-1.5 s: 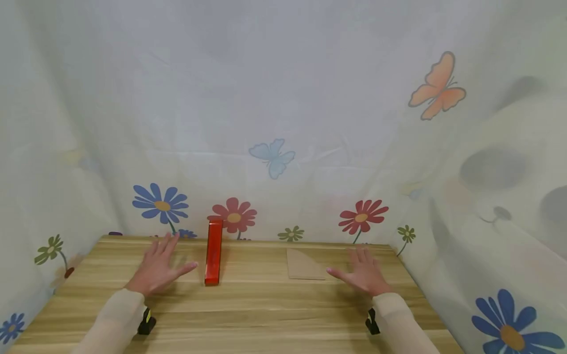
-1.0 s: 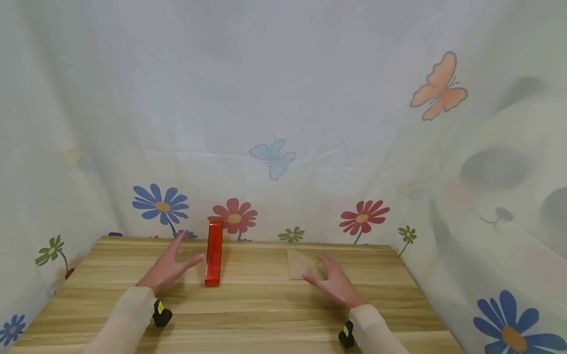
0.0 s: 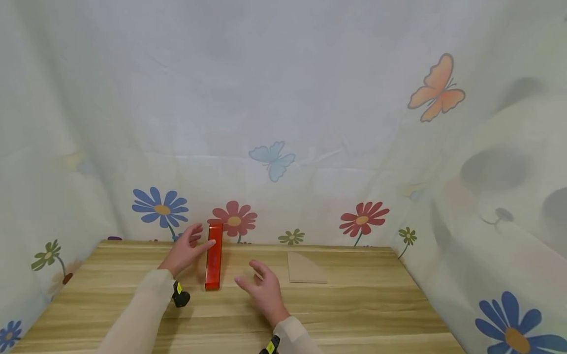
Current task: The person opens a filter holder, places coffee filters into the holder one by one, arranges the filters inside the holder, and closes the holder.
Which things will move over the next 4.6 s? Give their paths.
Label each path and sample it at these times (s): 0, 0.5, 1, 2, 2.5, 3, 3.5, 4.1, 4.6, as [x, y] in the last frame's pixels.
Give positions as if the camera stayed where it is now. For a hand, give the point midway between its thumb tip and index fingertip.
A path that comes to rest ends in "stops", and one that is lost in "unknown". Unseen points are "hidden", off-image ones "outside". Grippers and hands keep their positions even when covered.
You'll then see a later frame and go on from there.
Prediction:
orange filter holder with translucent lid: [214, 256] [213, 256] [214, 257] [215, 257] [217, 257] [222, 259] [228, 266] [235, 280] [240, 290]
left hand: [215, 230] [220, 230] [224, 231] [227, 234] [228, 234] [231, 239] [235, 246] [242, 256] [248, 267]
right hand: [249, 265] [230, 261] [225, 261] [217, 261] [220, 261] [226, 267] [232, 276] [241, 288] [246, 298]

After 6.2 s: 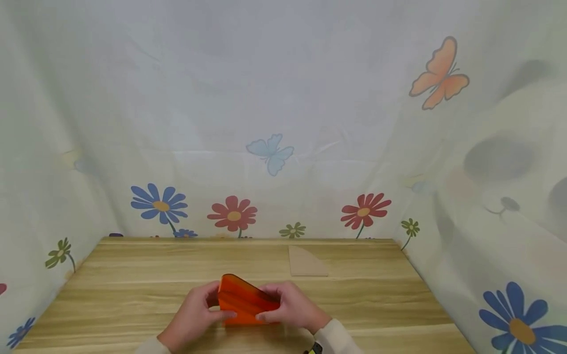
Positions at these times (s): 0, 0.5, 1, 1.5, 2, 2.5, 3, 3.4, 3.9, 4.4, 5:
right hand: [258, 304] [256, 296] [257, 293] [251, 289] [234, 272] [229, 272] [242, 265] [257, 261] [278, 260] [291, 262] [302, 267]

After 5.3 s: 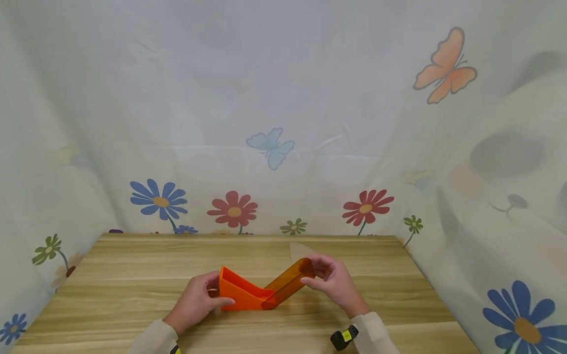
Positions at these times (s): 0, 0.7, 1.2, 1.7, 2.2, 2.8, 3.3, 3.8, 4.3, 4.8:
right hand: [306, 267] [307, 269] [311, 262] [313, 244] [310, 244] [314, 248] stops

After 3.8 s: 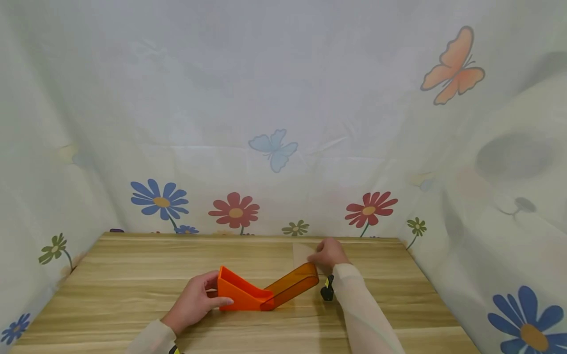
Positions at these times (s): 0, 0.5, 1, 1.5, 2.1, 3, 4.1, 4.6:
brown paper coffee filter: [303, 256] [303, 256] [303, 256] [302, 254] [303, 253] [308, 252] [300, 240] [284, 241]
right hand: [316, 253] [316, 253] [315, 252] [314, 250] [315, 254] [317, 246] [310, 237] [298, 237]

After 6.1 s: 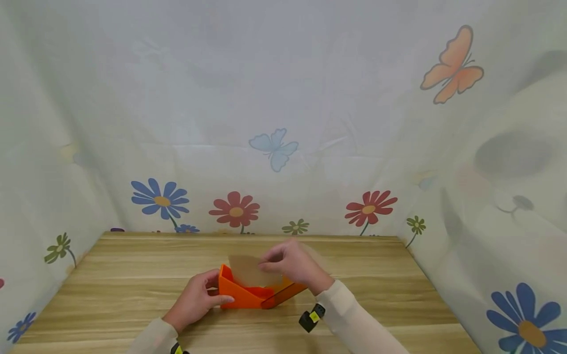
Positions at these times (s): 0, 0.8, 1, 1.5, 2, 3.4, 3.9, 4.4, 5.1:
brown paper coffee filter: [252, 271] [248, 281] [248, 282] [245, 284] [243, 284] [247, 283] stops
right hand: [263, 264] [258, 275] [258, 277] [259, 284] [256, 288] [259, 280] [273, 260] [293, 240] [305, 243]

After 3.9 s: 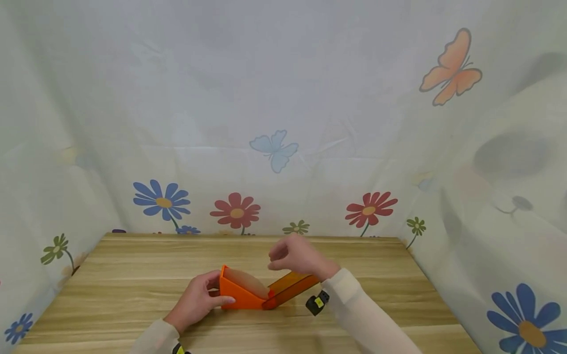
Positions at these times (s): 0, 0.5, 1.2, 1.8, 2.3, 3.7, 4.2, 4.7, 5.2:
right hand: [273, 261] [293, 241] [305, 244] [308, 248] [310, 252] [310, 252] [310, 251] stops

